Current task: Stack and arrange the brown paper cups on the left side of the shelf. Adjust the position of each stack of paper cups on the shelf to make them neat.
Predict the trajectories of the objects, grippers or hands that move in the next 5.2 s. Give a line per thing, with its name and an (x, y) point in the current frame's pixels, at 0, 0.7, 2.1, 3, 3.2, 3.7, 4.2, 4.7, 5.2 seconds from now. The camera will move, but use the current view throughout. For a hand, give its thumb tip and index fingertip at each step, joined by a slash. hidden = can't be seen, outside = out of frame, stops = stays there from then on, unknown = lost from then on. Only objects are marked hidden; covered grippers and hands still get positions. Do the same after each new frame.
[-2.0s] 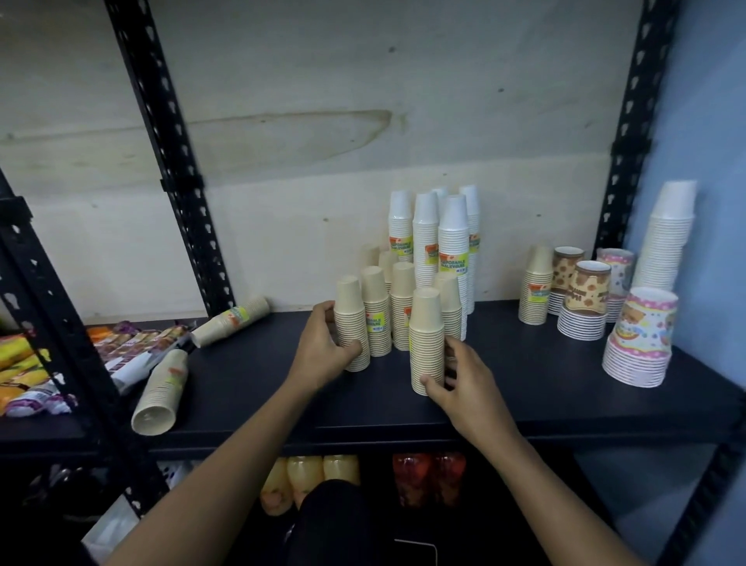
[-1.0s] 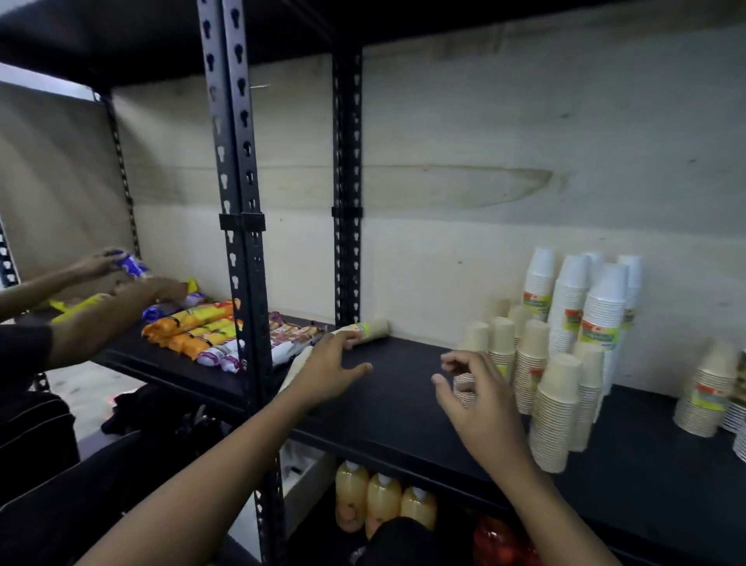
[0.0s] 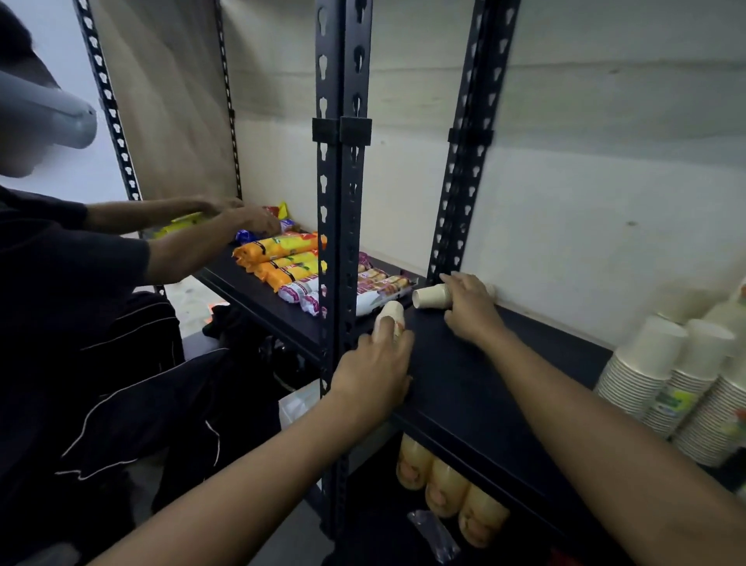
brown paper cup stack: (639, 369) (639, 369) (639, 369) (639, 369) (639, 369) (639, 369) (639, 369) (639, 369) (628, 411)
brown paper cup stack: (389, 322) (398, 325) (573, 401) (711, 462) (696, 452) (693, 448) (695, 470) stops
brown paper cup stack: (449, 295) (463, 270) (598, 404) (586, 397) stops
left hand: (411, 373)/(406, 331) (402, 344)/(393, 306) (567, 484)/(562, 416) (709, 543)/(684, 454) (696, 531)/(667, 444) (693, 531)/(661, 438) (643, 424)/(625, 380) (656, 282)/(656, 283) (624, 319)/(659, 324)
right hand: (451, 314)/(445, 275) (464, 288)/(471, 256) (591, 397)/(608, 370) outside outside outside outside (642, 361)/(653, 308) (590, 375)/(611, 329)

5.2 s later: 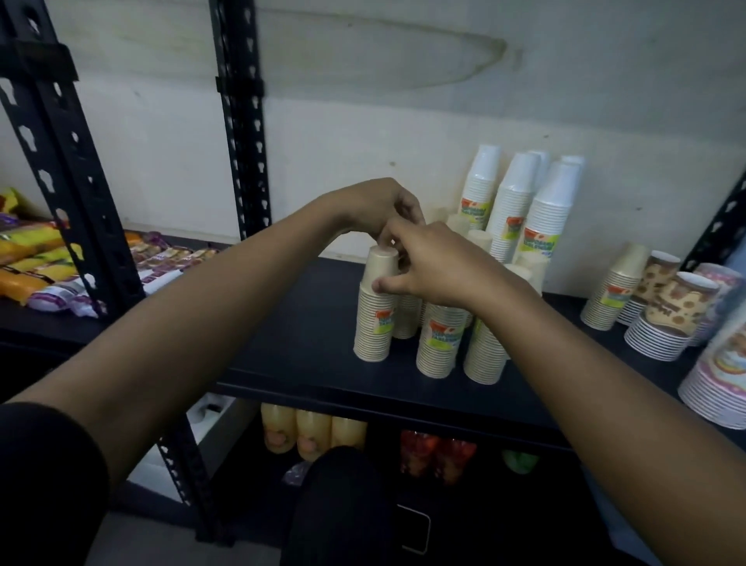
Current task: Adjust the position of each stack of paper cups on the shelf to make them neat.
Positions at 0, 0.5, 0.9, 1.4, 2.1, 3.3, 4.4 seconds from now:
brown paper cup stack: (407, 306) (354, 237) (290, 224) (320, 235) (334, 238) (346, 238) (336, 214)
brown paper cup stack: (377, 305) (383, 273) (354, 212) (366, 249) (378, 248) (379, 246) (380, 209)
left hand: (392, 237)/(414, 236) (361, 207)/(355, 189) (296, 198)/(291, 168) (331, 215)/(333, 185) (342, 276)/(322, 245) (348, 277)/(340, 250) (411, 325)/(402, 285)
right hand: (371, 285)/(380, 246) (369, 245)/(388, 208) (356, 177)/(378, 152) (362, 222)/(386, 199) (369, 276)/(388, 259) (370, 274)/(385, 261) (428, 250)/(458, 202)

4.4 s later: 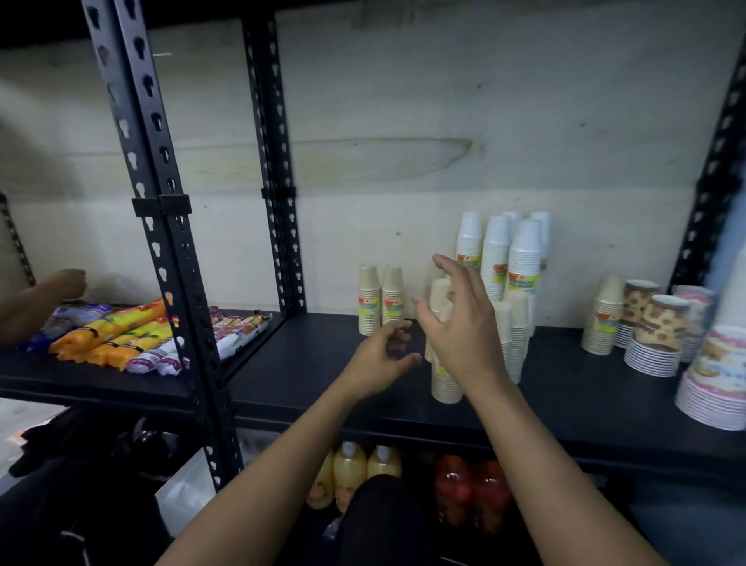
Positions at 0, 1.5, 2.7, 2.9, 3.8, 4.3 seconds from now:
brown paper cup stack: (499, 338) (408, 313) (386, 308) (386, 306) (383, 303) (389, 292)
brown paper cup stack: (445, 373) (363, 310) (356, 306) (356, 305) (357, 302) (367, 288)
left hand: (421, 357)/(412, 327) (373, 336)/(356, 310) (366, 331)/(353, 312) (366, 331)/(354, 312) (365, 329)/(344, 304) (381, 321)/(369, 301)
right hand: (421, 294)/(438, 258) (394, 334)/(422, 311) (383, 337)/(404, 319) (385, 336)/(404, 319) (375, 337)/(398, 320) (414, 323)/(429, 310)

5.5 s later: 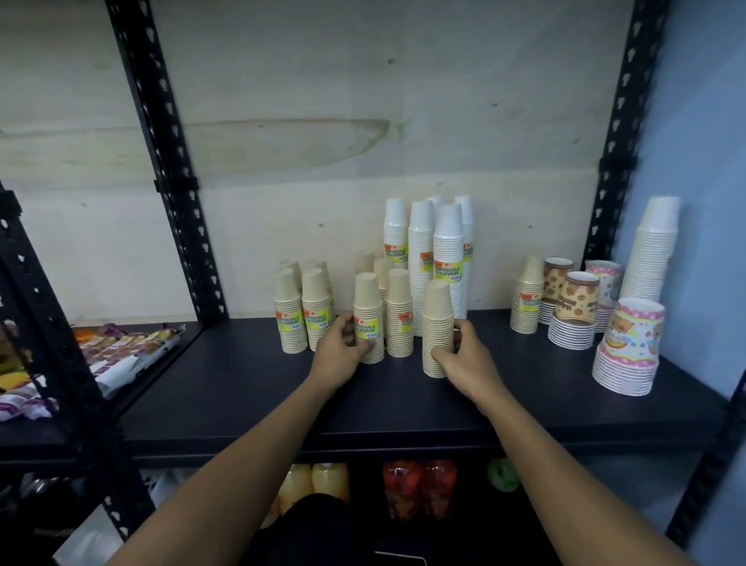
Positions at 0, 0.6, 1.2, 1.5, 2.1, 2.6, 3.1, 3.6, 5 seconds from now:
brown paper cup stack: (368, 317) (270, 321) (279, 323) (278, 323) (277, 323) (277, 324) (277, 323) (268, 309) (268, 309)
brown paper cup stack: (437, 329) (329, 325) (316, 321) (306, 323) (306, 320) (305, 321) (304, 320) (299, 303) (299, 303)
left hand: (373, 343)/(359, 315) (280, 346)/(262, 321) (288, 347)/(272, 319) (290, 357)/(277, 324) (288, 360)/(279, 328) (289, 361)/(280, 333) (290, 358)/(278, 328) (290, 294)/(277, 275) (387, 316)/(375, 296)
right hand: (433, 348)/(446, 322) (322, 353)/(342, 320) (306, 348)/(330, 326) (302, 352)/(333, 333) (294, 352)/(328, 331) (302, 355)/(326, 330) (299, 358)/(325, 329) (358, 331)/(384, 305) (391, 340)/(406, 312)

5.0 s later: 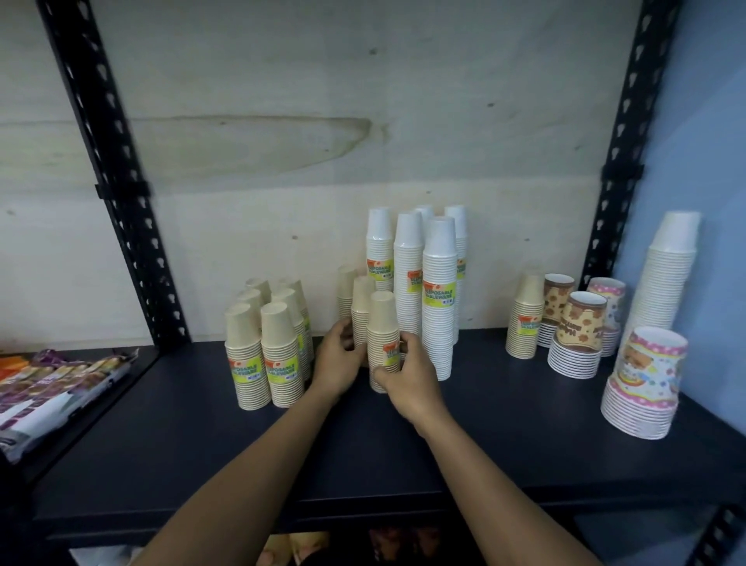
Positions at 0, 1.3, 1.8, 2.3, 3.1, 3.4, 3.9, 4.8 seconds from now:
brown paper cup stack: (384, 341) (273, 386) (276, 381) (273, 377) (269, 378) stops
brown paper cup stack: (362, 315) (217, 388) (225, 384) (229, 381) (227, 383) stops
left hand: (370, 342)/(357, 318) (210, 420)/(210, 381) (239, 429)/(211, 387) (237, 421)/(218, 391) (242, 430)/(200, 371) (251, 417)/(212, 378) (390, 369)/(360, 343) (369, 326)/(333, 310)
right hand: (375, 372)/(392, 338) (251, 421)/(294, 379) (264, 431)/(294, 390) (263, 425)/(292, 389) (259, 428)/(297, 387) (319, 423)/(344, 385) (487, 382)/(516, 358) (504, 330)/(546, 310)

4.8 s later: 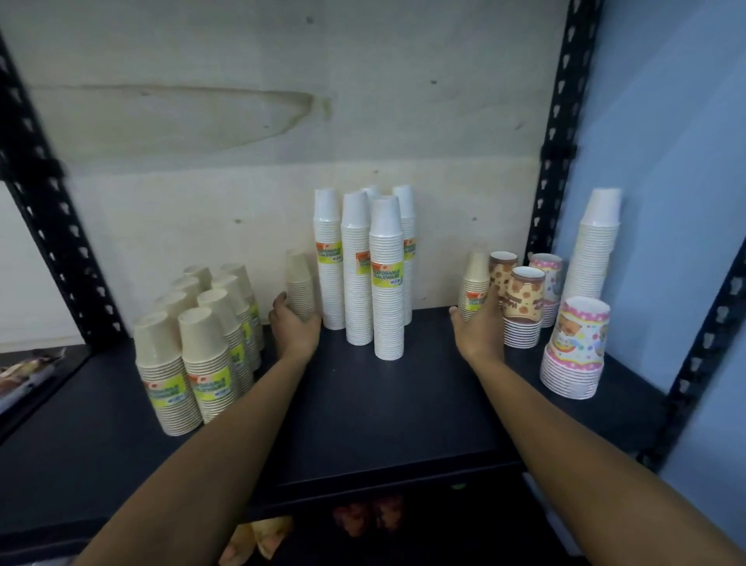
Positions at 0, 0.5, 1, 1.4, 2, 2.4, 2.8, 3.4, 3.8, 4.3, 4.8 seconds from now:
brown paper cup stack: (301, 287) (302, 286) (315, 294) (274, 369) (111, 413) (126, 423) (132, 417) stops
brown paper cup stack: (474, 289) (470, 291) (474, 291) (429, 314) (247, 390) (227, 396) (224, 394) (220, 395) (212, 396) (200, 397) (199, 396)
left hand: (321, 311)/(283, 296) (316, 311)/(293, 298) (331, 317)/(303, 298) (298, 395)/(264, 358) (153, 431)/(102, 402) (165, 437)/(114, 418) (147, 455)/(107, 414) (169, 456)/(124, 399) (158, 459)/(133, 401) (155, 462)/(139, 401) (154, 464)/(137, 402)
right hand: (454, 307)/(492, 286) (462, 308)/(484, 287) (466, 316)/(486, 294) (421, 345)/(439, 319) (238, 430)/(269, 391) (217, 436)/(252, 398) (210, 438)/(247, 393) (206, 442)/(244, 397) (196, 444)/(238, 397) (179, 447)/(231, 398) (175, 449)/(228, 398)

